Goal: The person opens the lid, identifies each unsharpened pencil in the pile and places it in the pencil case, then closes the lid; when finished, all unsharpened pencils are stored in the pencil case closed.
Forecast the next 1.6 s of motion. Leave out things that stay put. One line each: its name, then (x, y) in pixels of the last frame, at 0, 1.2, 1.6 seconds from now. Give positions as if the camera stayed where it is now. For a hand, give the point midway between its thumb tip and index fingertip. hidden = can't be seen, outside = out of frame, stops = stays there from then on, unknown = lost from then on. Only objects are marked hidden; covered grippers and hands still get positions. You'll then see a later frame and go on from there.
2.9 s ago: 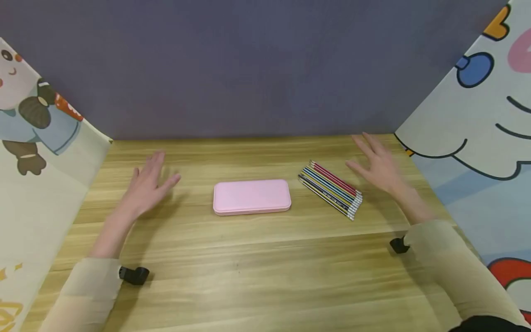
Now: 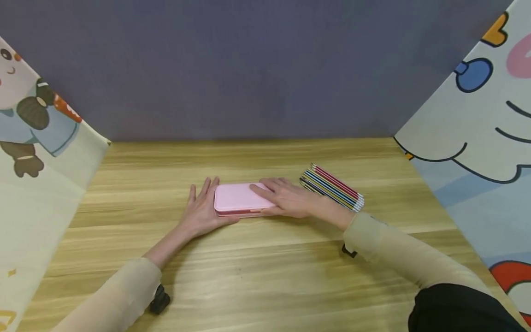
pink pencil case: (251, 199) (253, 185) (253, 185)
right hand: (258, 201) (290, 148) (322, 153)

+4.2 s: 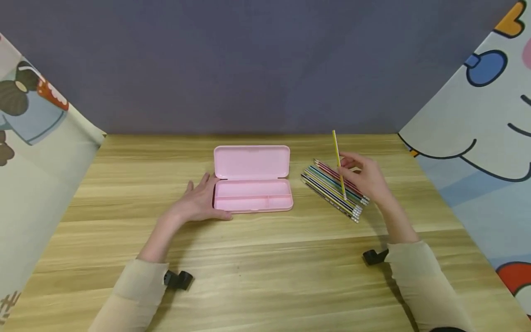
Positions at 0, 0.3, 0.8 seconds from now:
yellow striped unsharpened pencil: (339, 165) (314, 150) (265, 158)
right hand: (342, 161) (317, 148) (267, 158)

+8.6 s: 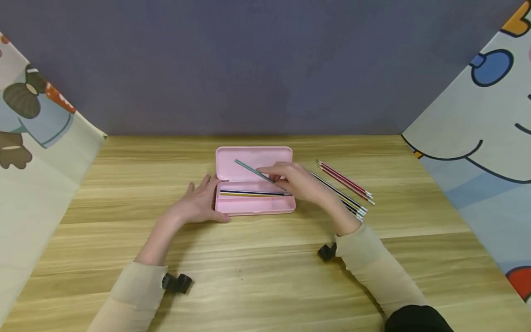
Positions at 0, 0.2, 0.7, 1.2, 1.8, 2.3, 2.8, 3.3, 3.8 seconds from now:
teal unsharpened pencil: (261, 176) (259, 177) (255, 187) stops
navy striped unsharpened pencil: (338, 191) (338, 191) (338, 191) (338, 191) (338, 191) (338, 191) (338, 191) (338, 188) (314, 157)
right hand: (267, 177) (267, 179) (272, 188) (295, 169) (337, 184) (336, 188) (337, 189) (342, 184) (318, 160)

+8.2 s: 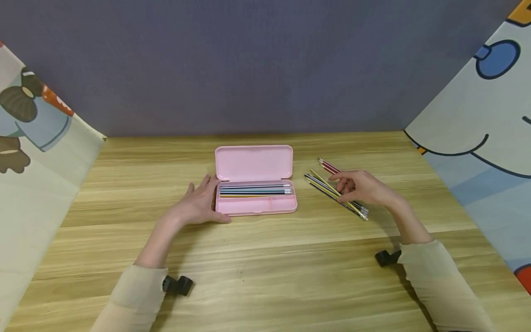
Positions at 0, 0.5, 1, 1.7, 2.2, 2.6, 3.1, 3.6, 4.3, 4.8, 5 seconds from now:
yellow striped unsharpened pencil: (339, 193) (338, 183) (309, 142) (258, 180) (255, 192) stops
black striped unsharpened pencil: (335, 194) (335, 194) (335, 194) (335, 194) (335, 194) (335, 194) (335, 194) (335, 194) (337, 194) (340, 180) (333, 165)
right hand: (337, 190) (340, 180) (310, 149) (267, 183) (274, 184) (312, 170) (337, 184) (338, 193) (338, 194) (342, 180) (335, 165)

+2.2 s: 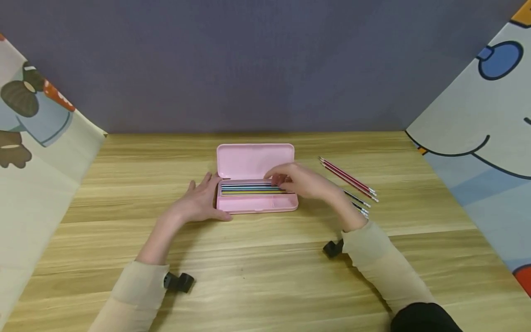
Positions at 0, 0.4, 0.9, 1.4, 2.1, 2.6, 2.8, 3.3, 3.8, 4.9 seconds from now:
black striped unsharpened pencil: (337, 193) (337, 193) (337, 193) (337, 193) (338, 193) (341, 179) (335, 164) (281, 146) (257, 176) (257, 191)
right hand: (275, 182) (314, 169) (338, 183) (339, 192) (339, 193) (343, 179) (336, 164) (285, 153) (262, 178) (298, 132)

